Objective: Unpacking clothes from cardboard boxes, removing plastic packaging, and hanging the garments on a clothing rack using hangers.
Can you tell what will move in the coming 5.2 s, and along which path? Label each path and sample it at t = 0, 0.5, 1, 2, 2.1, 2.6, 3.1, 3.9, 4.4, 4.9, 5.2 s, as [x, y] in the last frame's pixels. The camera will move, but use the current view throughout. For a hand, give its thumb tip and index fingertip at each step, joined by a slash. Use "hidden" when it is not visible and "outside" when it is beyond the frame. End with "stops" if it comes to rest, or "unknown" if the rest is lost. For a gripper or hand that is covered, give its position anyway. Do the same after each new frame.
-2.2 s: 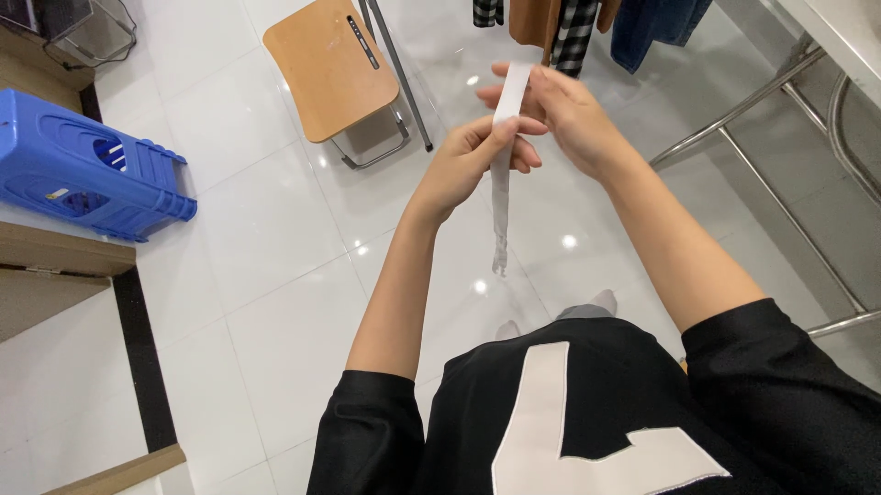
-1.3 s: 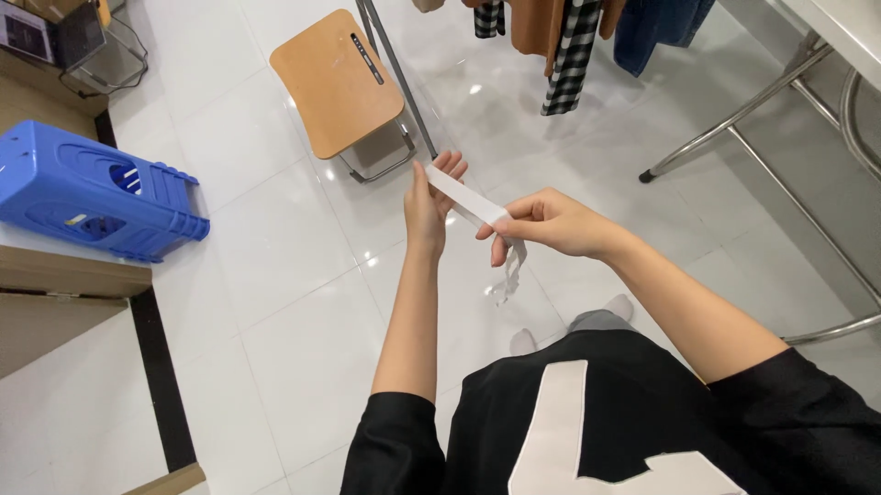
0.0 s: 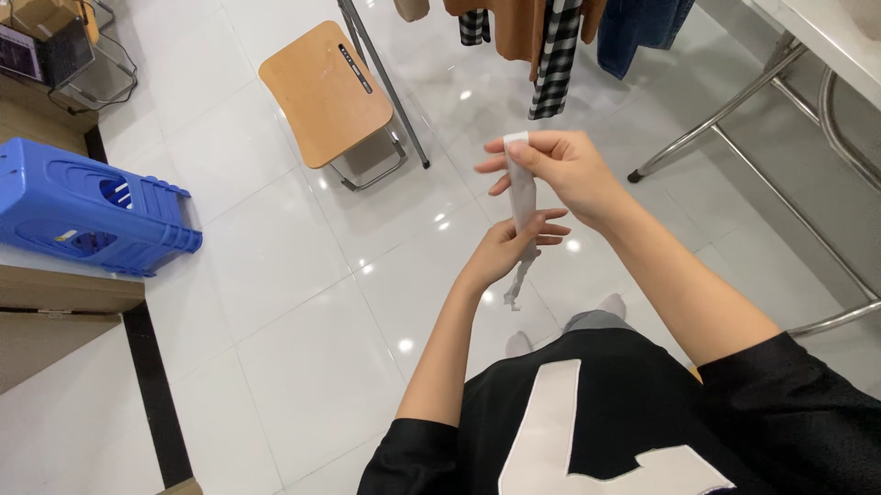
white fabric ribbon: [523, 206] [550, 228] [511, 243] [542, 223] [543, 216] [550, 207] [579, 201] [873, 44] outside outside outside
left hand: [544, 214]/[564, 213] [546, 242]/[574, 255] [512, 182]/[536, 169] [502, 220]/[540, 220] [537, 226]/[541, 217] [553, 242]/[561, 259] [557, 240]/[559, 260] [824, 67]/[831, 68] outside outside outside
right hand: [508, 149]/[486, 150] [575, 169]/[558, 168] [541, 230]/[490, 269] [529, 187]/[516, 185] [532, 179]/[517, 172] [561, 151]/[541, 148] [621, 146]/[599, 144] outside outside outside outside

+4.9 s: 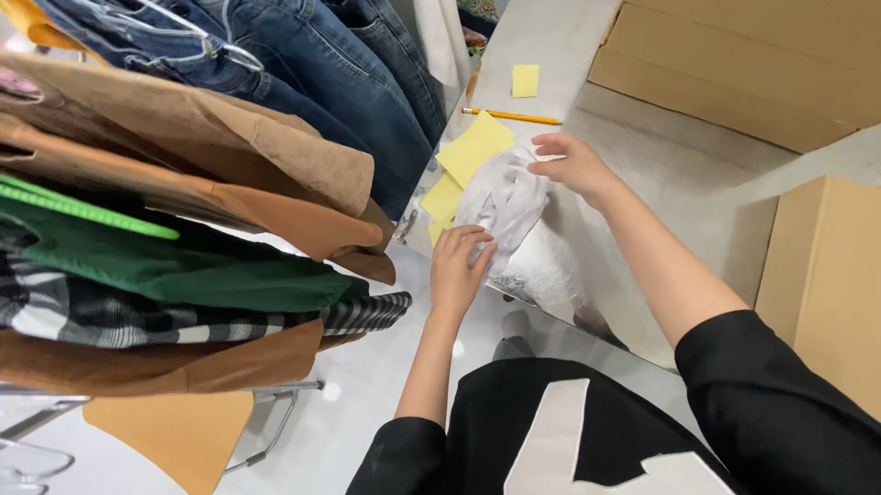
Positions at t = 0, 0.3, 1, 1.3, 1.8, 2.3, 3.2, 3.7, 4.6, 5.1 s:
cardboard box with hinged lid: [830, 282] [830, 282] [880, 318] [864, 310] [861, 314] [873, 313] [880, 331] outside outside [819, 322]
left hand: [494, 248]/[489, 240] [520, 239]/[519, 236] [790, 360]/[770, 314] [810, 363]/[781, 322] outside/[873, 379] outside [829, 359]/[807, 316] [818, 331]/[815, 294] [814, 271]/[851, 241] [761, 269]/[815, 239]
right hand: [528, 170]/[535, 140] [607, 168]/[614, 152] outside outside outside outside outside outside outside outside

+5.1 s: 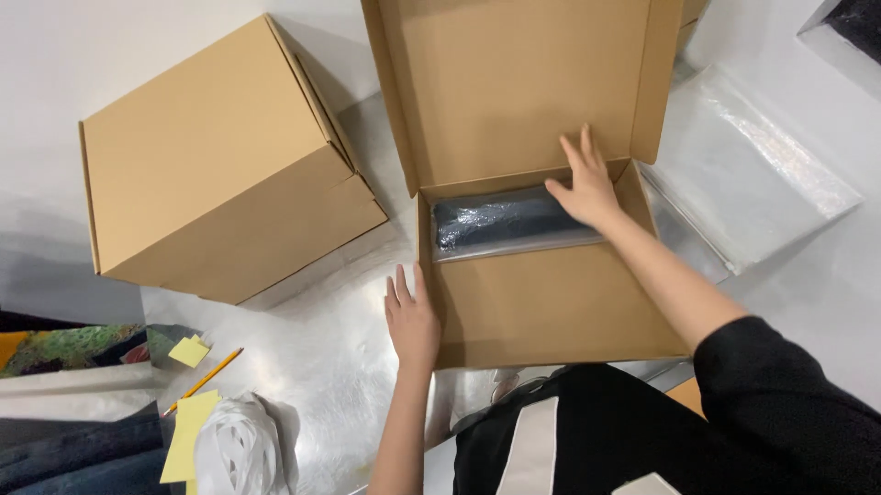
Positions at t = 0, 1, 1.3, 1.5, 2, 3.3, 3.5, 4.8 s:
clear plastic zip bag: [512, 224] [540, 213] [544, 240] [545, 271] [587, 408] outside outside outside
left hand: [418, 307]/[416, 266] [435, 224]/[411, 185] [430, 230]/[428, 219] [434, 254]/[440, 244] [453, 367]/[433, 348] outside outside outside
right hand: [546, 182]/[561, 138] [623, 198]/[628, 163] [635, 218]/[636, 197] [650, 239]/[646, 224] [692, 371]/[695, 340] outside outside outside

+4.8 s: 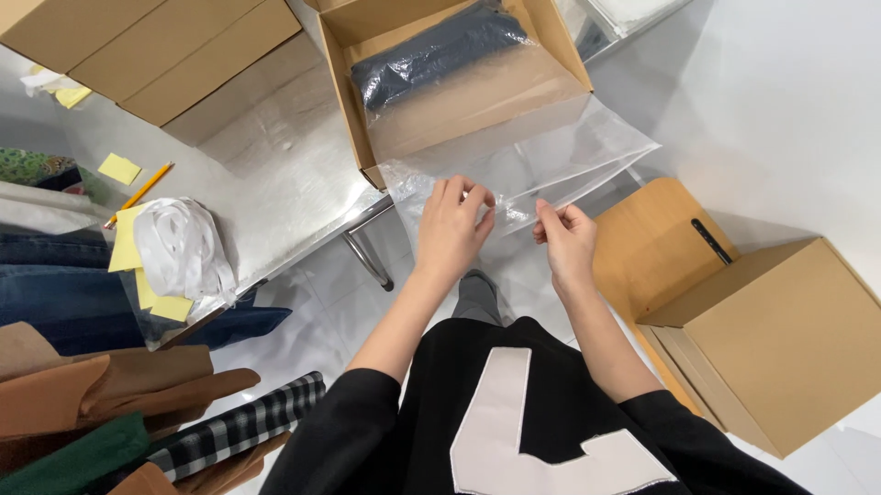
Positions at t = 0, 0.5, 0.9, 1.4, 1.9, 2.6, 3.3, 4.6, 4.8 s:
clear plastic zip bag: [496, 144] [507, 126] [503, 107] [533, 165] [542, 192] [552, 176] [575, 132] [383, 24] [382, 25]
dark shirt: [438, 58] [438, 58] [438, 58] [438, 58] [458, 70] [449, 73] [429, 16] [579, 5] [609, 0]
left hand: [488, 216]/[485, 210] [466, 93]/[457, 111] [487, 106]/[474, 108] [413, 28]/[410, 36] [398, 52]/[400, 30] [407, 68]/[412, 36] outside outside outside
right hand: [539, 203]/[539, 220] [545, 217]/[552, 242] [488, 122]/[488, 119] [467, 90]/[478, 63] [463, 42]/[487, 66] [438, 13]/[468, 41] outside outside outside

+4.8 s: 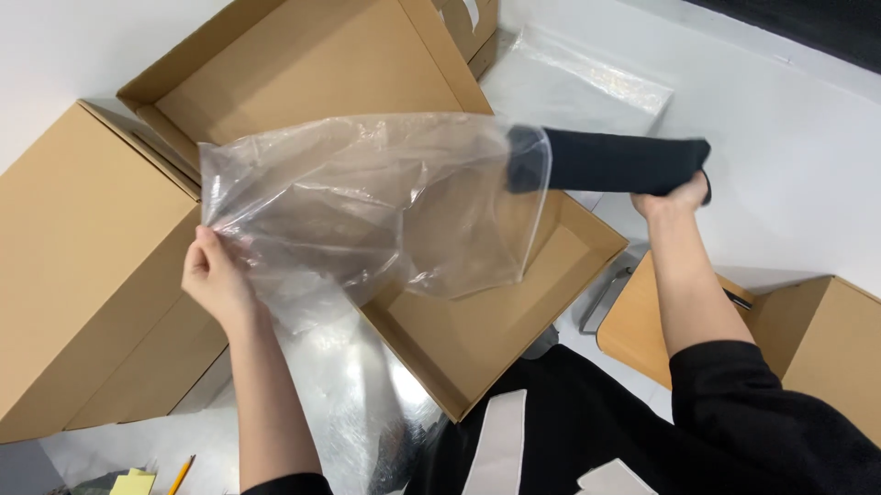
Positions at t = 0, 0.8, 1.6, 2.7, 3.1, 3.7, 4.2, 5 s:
clear plastic zip bag: [374, 213] [406, 208] [389, 208] [389, 208] hidden hidden hidden hidden
dark shirt: [606, 162] [591, 170] [560, 215] outside outside outside outside outside
left hand: [199, 228]/[226, 243] [423, 222]/[430, 178] [504, 207]/[495, 165] outside outside outside outside outside
right hand: [683, 127]/[645, 132] [659, 144]/[628, 148] [615, 144]/[591, 147] outside outside outside outside outside

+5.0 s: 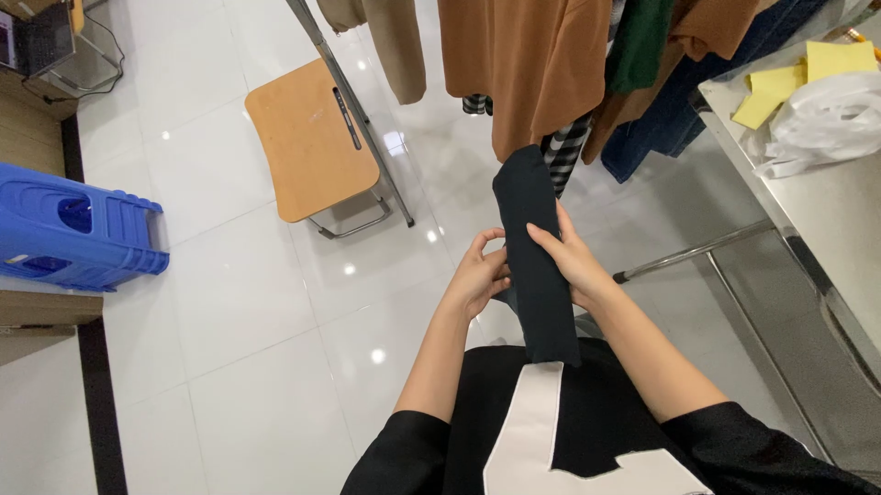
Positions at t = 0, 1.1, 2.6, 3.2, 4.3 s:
dark shirt: [537, 257] [520, 255] [550, 257] [486, 263] [478, 273]
left hand: [510, 250]/[508, 235] [528, 232]/[495, 223] [559, 274]/[535, 269] [487, 270]/[486, 248] [459, 233]/[467, 234]
right hand: [521, 219]/[545, 196] [518, 254]/[538, 220] [573, 235]/[548, 234] [552, 241]/[544, 209] [475, 236]/[462, 218]

